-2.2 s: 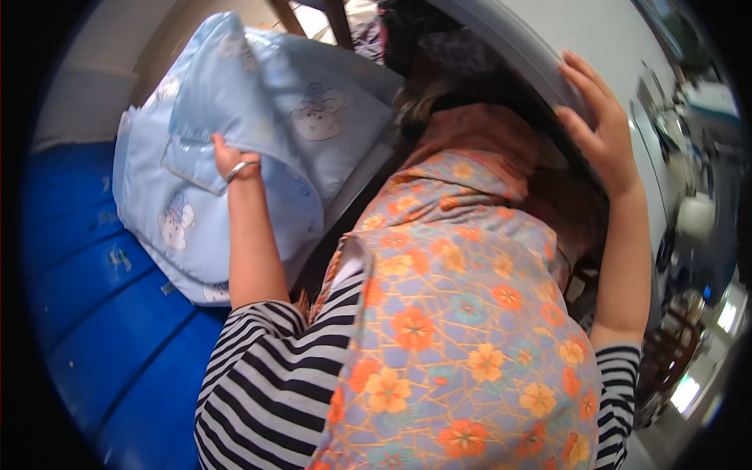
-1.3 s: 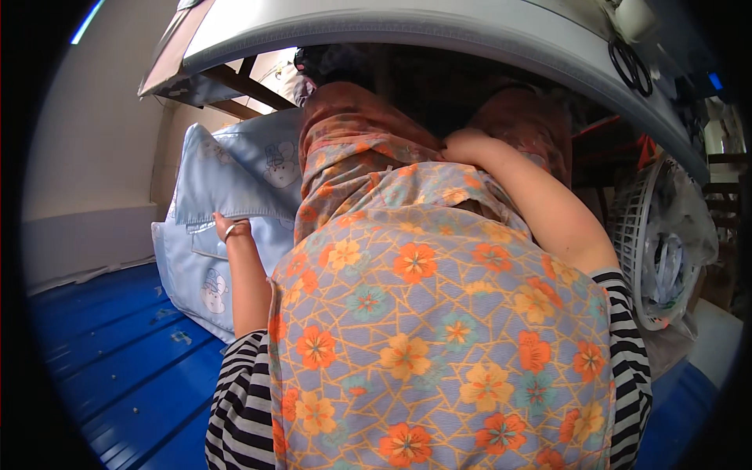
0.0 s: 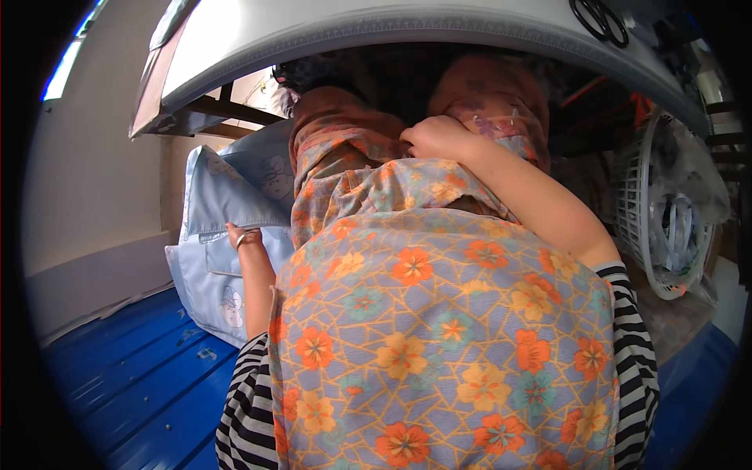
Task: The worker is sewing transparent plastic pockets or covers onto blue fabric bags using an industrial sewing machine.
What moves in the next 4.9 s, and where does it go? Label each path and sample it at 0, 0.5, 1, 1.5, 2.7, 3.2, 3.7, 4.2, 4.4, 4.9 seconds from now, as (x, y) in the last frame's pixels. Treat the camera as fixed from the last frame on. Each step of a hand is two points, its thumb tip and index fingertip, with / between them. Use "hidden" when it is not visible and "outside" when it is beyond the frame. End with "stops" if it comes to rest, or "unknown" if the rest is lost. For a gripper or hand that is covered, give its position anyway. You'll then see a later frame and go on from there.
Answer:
large blue bunny-print fabric panel with pocket: (229, 200) hidden hidden hidden (242, 187) (238, 178) (234, 168) (230, 172) (233, 167) (209, 205)
right hand: (413, 152)/(407, 143) (388, 157)/(384, 148) (413, 159)/(408, 153) (426, 148)/(419, 142) (446, 158)/(438, 148) (452, 163)/(449, 154) (481, 161)/(477, 152) (476, 162)/(472, 153) (484, 163)/(480, 154) (482, 157)/(478, 146)

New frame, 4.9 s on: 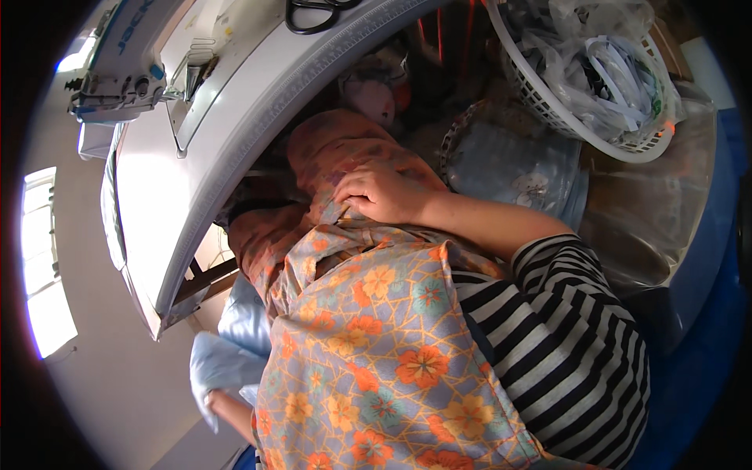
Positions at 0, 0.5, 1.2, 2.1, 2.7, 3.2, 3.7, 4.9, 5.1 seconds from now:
large blue bunny-print fabric panel with pocket: (229, 352) (159, 254) (194, 246) (164, 270) (159, 272) (162, 276) stops
small blue plastic-covered bunny fabric piece: (513, 164) (513, 164) (513, 164) (508, 178) (493, 156) (437, 105) (411, 121) (403, 152) (431, 120)
left hand: (199, 326)/(200, 317) (131, 155)/(132, 147) (150, 141)/(149, 134) (131, 155)/(131, 150) (128, 156)/(132, 152) (128, 158)/(132, 154) (125, 159)/(131, 157) (125, 163)/(131, 157) (130, 164)/(132, 156)
right hand: (350, 205)/(340, 200) (345, 206)/(335, 203) (460, 174)/(459, 169) (550, 208)/(561, 203) (502, 172)/(500, 171) (429, 123)/(427, 117) (437, 137)/(433, 133) (411, 153)/(407, 150) (446, 125)/(446, 122)

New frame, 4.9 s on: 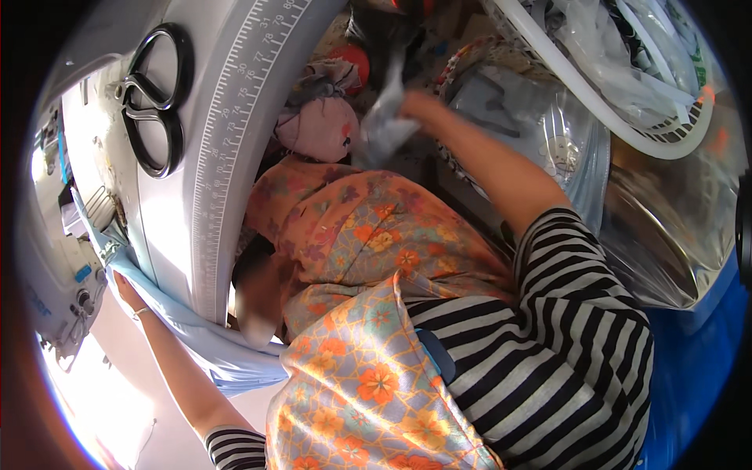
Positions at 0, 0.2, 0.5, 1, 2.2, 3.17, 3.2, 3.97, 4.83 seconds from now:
large blue bunny-print fabric panel with pocket: (202, 341) (202, 334) (199, 318) (204, 279) (195, 256) (200, 250) (200, 250) (189, 265) (192, 273)
small blue plastic-covered bunny fabric piece: (383, 117) (405, 76) (411, 114) (533, 133) (519, 125) stops
large transparent plastic sheet: (670, 211) (670, 211) (670, 211) (670, 211) (670, 211) (689, 172) (689, 170) (670, 198) (699, 272)
left hand: (118, 266)/(119, 254) (122, 261)/(119, 250) (122, 250)/(118, 243) (124, 215)/(122, 209) (131, 223)/(129, 217) (123, 211)/(119, 203) (124, 211)/(120, 203) (116, 217)/(113, 210) (141, 269)/(134, 255)
right hand: (392, 118)/(387, 113) (425, 80)/(424, 74) (426, 161)/(422, 155) (582, 193)/(583, 187) (237, 269)/(219, 256) (632, 218)/(636, 201) (632, 221)/(636, 203) (665, 196)/(666, 194) unknown

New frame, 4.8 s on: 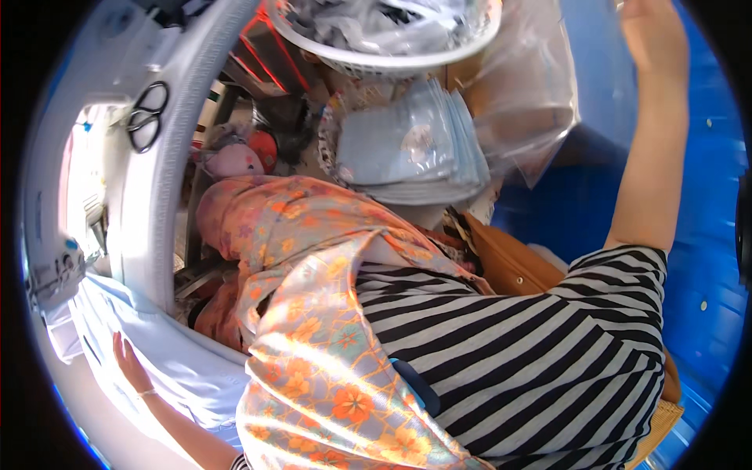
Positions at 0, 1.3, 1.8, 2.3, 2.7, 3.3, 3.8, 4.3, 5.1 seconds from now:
large blue bunny-print fabric panel with pocket: (170, 352) (171, 374) (180, 392) (172, 381) (169, 382) (146, 366) (202, 372) (203, 389) (192, 390)
large transparent plastic sheet: (552, 82) (175, 401) (175, 436) (163, 418) (159, 411) (112, 409) (198, 405) (202, 441) (182, 441)
curved blue fabric piece with gray trim: hidden (104, 365) (104, 365) (104, 365) (104, 365) (104, 365) (104, 365) (104, 365) (100, 390)
left hand: (122, 342)/(116, 331) (220, 445)/(212, 444) (211, 452)/(210, 447) (210, 451)/(212, 446) (224, 456)/(225, 457) (80, 281)/(80, 290) (95, 280)/(97, 283) (164, 429)/(163, 426) (129, 451)/(127, 456)

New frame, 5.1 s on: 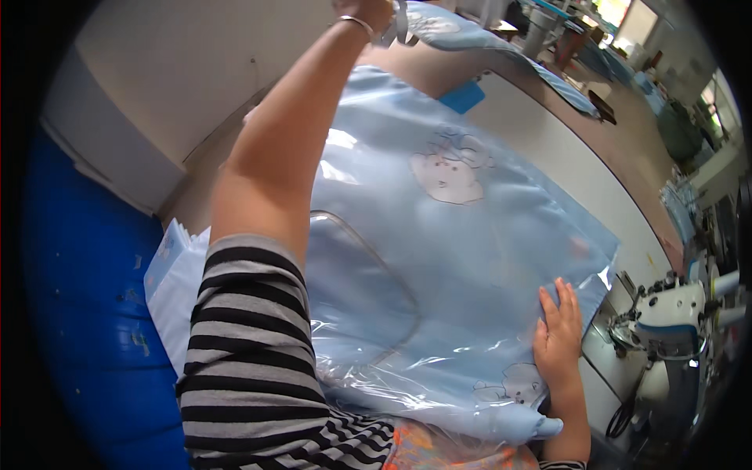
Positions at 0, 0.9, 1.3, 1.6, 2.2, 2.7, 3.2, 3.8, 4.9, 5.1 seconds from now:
large blue bunny-print fabric panel with pocket: (417, 258) (463, 315) (470, 325) (473, 324) (475, 324) (508, 309) (482, 319) (477, 319) (463, 349) (460, 347)
large transparent plastic sheet: (411, 276) (455, 331) (461, 341) (465, 341) (466, 340) (495, 322) (473, 336) (469, 335) (455, 373) (453, 371)
curved blue fabric piece with gray trim: (464, 33) (586, 113) (586, 113) hidden hidden hidden hidden hidden hidden hidden
left hand: outside (592, 252)/(589, 243) (597, 256)/(598, 249) (590, 258)/(596, 257) (588, 256)/(598, 247) (585, 235)/(593, 221) (586, 253)/(590, 242) (585, 256)/(584, 240) (595, 309)/(598, 299) (595, 306)/(596, 298)
right hand: (548, 323)/(546, 289) (536, 358)/(556, 330) (532, 373)/(552, 345) (524, 390)/(537, 365) (536, 383)/(541, 382) (522, 377)/(524, 370) (529, 376)/(536, 374) (536, 385)/(544, 377) (566, 379)/(573, 369) (562, 379)/(567, 372)

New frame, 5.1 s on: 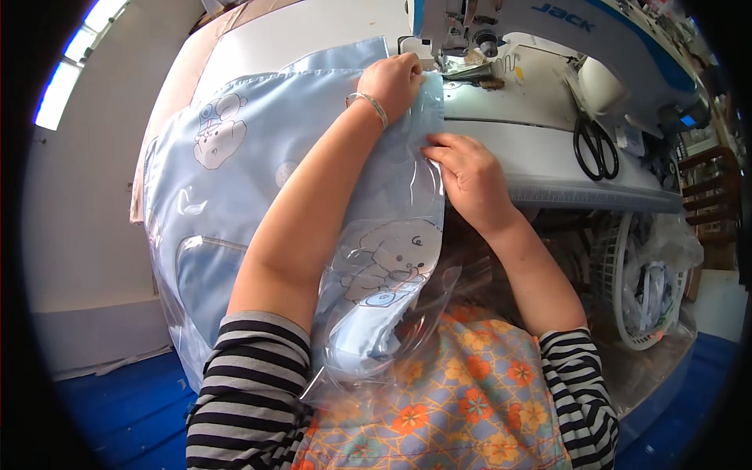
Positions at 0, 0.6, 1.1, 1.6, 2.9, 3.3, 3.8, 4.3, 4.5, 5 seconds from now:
large blue bunny-print fabric panel with pocket: (300, 217) (299, 217) (312, 215) (313, 211) (307, 159) (310, 142) (314, 128) (308, 147) (305, 140) (309, 136)
large transparent plastic sheet: (317, 241) (317, 239) (324, 237) (326, 234) (322, 198) (326, 185) (317, 161) (303, 173) (297, 166) (310, 159)
left hand: (423, 78)/(416, 72) (435, 111)/(436, 86) (447, 107)/(444, 81) (433, 95)/(432, 88) (440, 137)/(439, 108) (442, 129)/(440, 112) (425, 117)/(434, 92) (415, 118)/(426, 95) (414, 117)/(424, 93) (400, 113)/(412, 91)
right hand: (441, 162)/(431, 152) (450, 184)/(428, 168) (470, 181)/(448, 167) (469, 166)/(448, 152) (454, 179)/(440, 165) (464, 175)/(447, 162) (439, 202)/(425, 182) (591, 210)/(592, 198) (720, 231)/(721, 220) unknown

